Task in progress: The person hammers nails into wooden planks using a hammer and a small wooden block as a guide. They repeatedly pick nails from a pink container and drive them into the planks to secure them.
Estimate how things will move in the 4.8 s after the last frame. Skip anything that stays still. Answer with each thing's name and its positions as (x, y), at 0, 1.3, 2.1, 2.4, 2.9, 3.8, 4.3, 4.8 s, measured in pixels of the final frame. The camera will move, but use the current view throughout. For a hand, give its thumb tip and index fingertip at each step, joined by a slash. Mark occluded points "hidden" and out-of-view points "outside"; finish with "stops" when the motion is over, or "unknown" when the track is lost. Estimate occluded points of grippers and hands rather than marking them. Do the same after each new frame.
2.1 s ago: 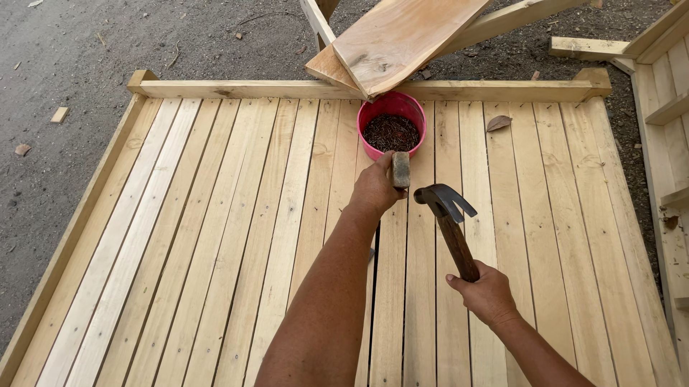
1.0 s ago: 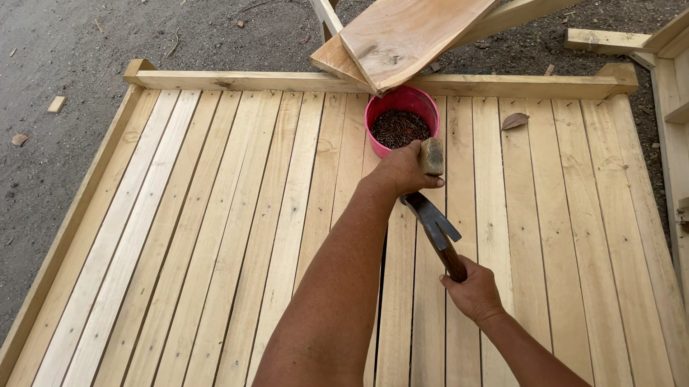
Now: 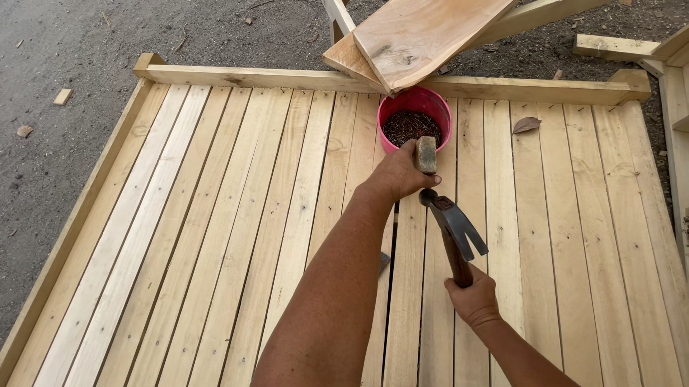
claw hammer with wooden handle: (452, 239) (449, 243) (453, 251) (449, 249) (449, 250) (448, 249) (447, 248) (439, 169)
pointed wooden block: (426, 157) (424, 173) (417, 200) (376, 192) (358, 196) (368, 150) (377, 157) (378, 152)
left hand: (442, 183)/(419, 142) (451, 178)/(413, 158) (441, 223)/(405, 197) (378, 195)/(366, 173) (352, 208)/(344, 184) (394, 175)/(371, 126) (391, 187)/(379, 134) (391, 182)/(377, 129)
right hand: (449, 282)/(452, 280) (457, 284)/(463, 282) (460, 292)/(466, 292) (457, 290)/(464, 291) (458, 293)/(463, 292) (457, 292)/(464, 289) (450, 288)/(460, 287) (428, 230)/(443, 229)

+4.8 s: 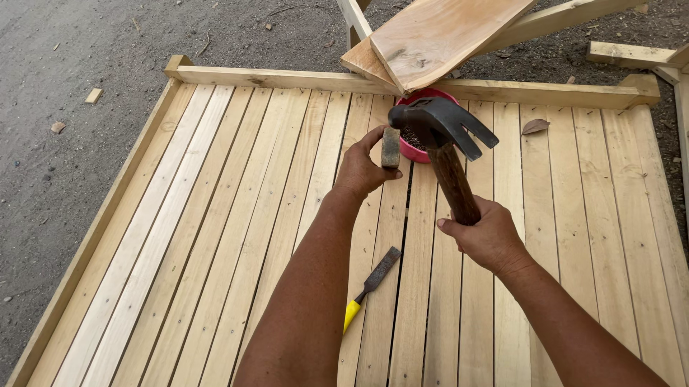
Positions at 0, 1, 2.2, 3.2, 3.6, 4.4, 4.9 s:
claw hammer with wooden handle: (449, 167) (427, 179) (422, 171) (444, 164) (424, 190) (427, 195) (431, 201)
pointed wooden block: (391, 151) (387, 158) (402, 177) (388, 163) stops
left hand: (402, 179)/(390, 128) (399, 178)/(388, 129) (414, 201)/(405, 156) (406, 190)/(394, 143) (405, 183)/(394, 138) (401, 186)/(393, 141) (397, 187)/(391, 140)
right hand: (438, 224)/(451, 224) (432, 224)/(442, 218) (420, 212)/(426, 204) (433, 224)/(446, 216) (439, 239)/(447, 232) (435, 234)/(442, 233) (435, 246)/(445, 244)

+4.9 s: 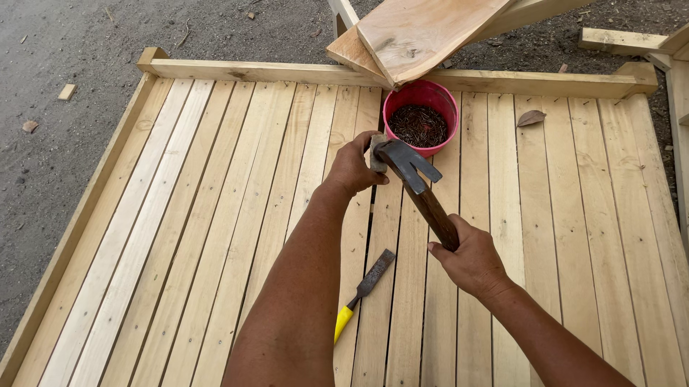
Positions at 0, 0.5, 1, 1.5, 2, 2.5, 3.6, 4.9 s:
claw hammer with wooden handle: (424, 199) (429, 228) (438, 226) (423, 234) (424, 226) (432, 237) (430, 237) (432, 242)
pointed wooden block: (377, 156) (382, 148) (384, 146) (386, 146) (385, 157) (407, 184) (383, 183) (342, 198)
left hand: (390, 185)/(382, 136) (395, 178)/(384, 131) (399, 176)/(385, 130) (399, 176)/(385, 131) (399, 187)/(386, 139) (413, 218)/(410, 175) (396, 194)/(376, 182) (345, 193)/(346, 206)
right hand: (430, 245)/(439, 242) (430, 272)/(436, 265) (427, 266)/(434, 259) (430, 272)/(435, 264) (440, 271)/(440, 261) (435, 278)/(443, 269) (437, 279)/(444, 271) (442, 283)/(450, 282)

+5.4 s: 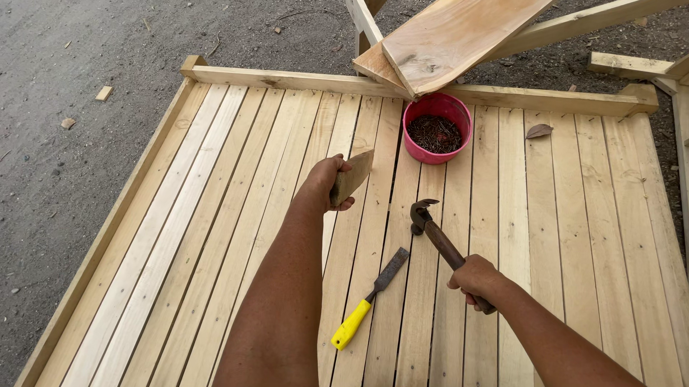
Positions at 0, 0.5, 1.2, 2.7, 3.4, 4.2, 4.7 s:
claw hammer with wooden handle: (445, 246) (446, 245) (447, 245) (441, 186) (427, 175) (426, 221) (421, 222)
pointed wooden block: (351, 177) (354, 162) (364, 148) (381, 147) (382, 152) (387, 143) (389, 143)
left hand: (346, 169)/(341, 159) (357, 136)/(356, 141) (377, 177)/(365, 131) (394, 177)/(382, 129) (392, 178)/(385, 131) (395, 173)/(383, 127) (398, 173)/(384, 128)
right hand: (451, 285)/(460, 283) (451, 285)/(460, 283) (450, 284)/(459, 279) (433, 234)/(446, 239) (421, 217)/(435, 212) (425, 257)/(433, 249) (420, 257)/(426, 248)

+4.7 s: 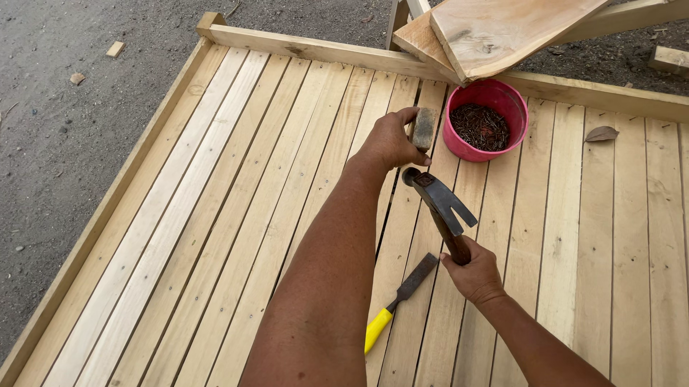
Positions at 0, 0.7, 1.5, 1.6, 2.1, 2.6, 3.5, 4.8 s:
claw hammer with wooden handle: (446, 220) (450, 225) (441, 224) (446, 227) (455, 244) (456, 247) (410, 226) (436, 192)
pointed wooden block: (423, 131) (417, 128) (417, 134) (423, 140) (382, 105) (362, 139) (361, 136) (366, 131)
left hand: (429, 167)/(418, 114) (428, 161)/(414, 111) (430, 167)/(415, 116) (432, 169)/(417, 121) (404, 119)/(374, 80) (377, 160)/(359, 117) (371, 156)/(355, 113) (380, 146)/(359, 103)
right hand: (440, 259)/(447, 249) (451, 267)/(459, 263) (462, 267)/(462, 258) (459, 268)/(461, 262) (461, 286)/(467, 280) (463, 289)/(468, 283) (415, 259)/(421, 250) (418, 231)/(428, 234)

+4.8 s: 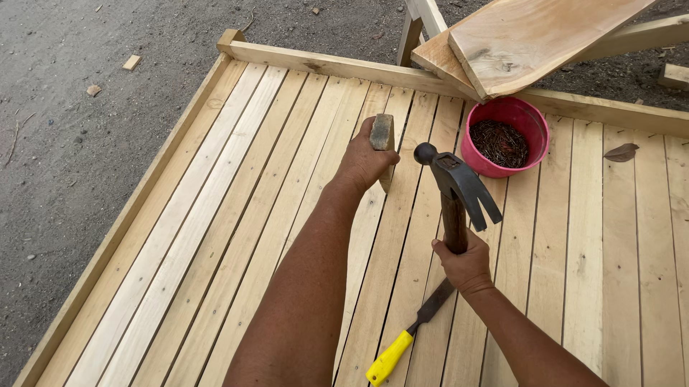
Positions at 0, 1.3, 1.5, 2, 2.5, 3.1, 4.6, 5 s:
claw hammer with wooden handle: (454, 206) (568, 235) (573, 252) stops
pointed wooden block: (383, 145) (523, 159) (564, 184) (545, 194) (515, 194) (494, 166) (480, 172) (480, 172)
left hand: (397, 160)/(376, 118) (522, 179)/(525, 125) (545, 219)/(584, 175) (473, 212)/(495, 199) (450, 209)/(463, 194) (420, 198)/(432, 156) (421, 213)/(425, 181) (422, 221)/(424, 191)
right hand: (434, 245)/(444, 249) (545, 246)/(550, 251) (577, 190)/(550, 201) (539, 211)/(541, 206) (511, 222)/(515, 208) (497, 200)/(515, 177) (470, 242)/(481, 203) (474, 242)/(487, 206)

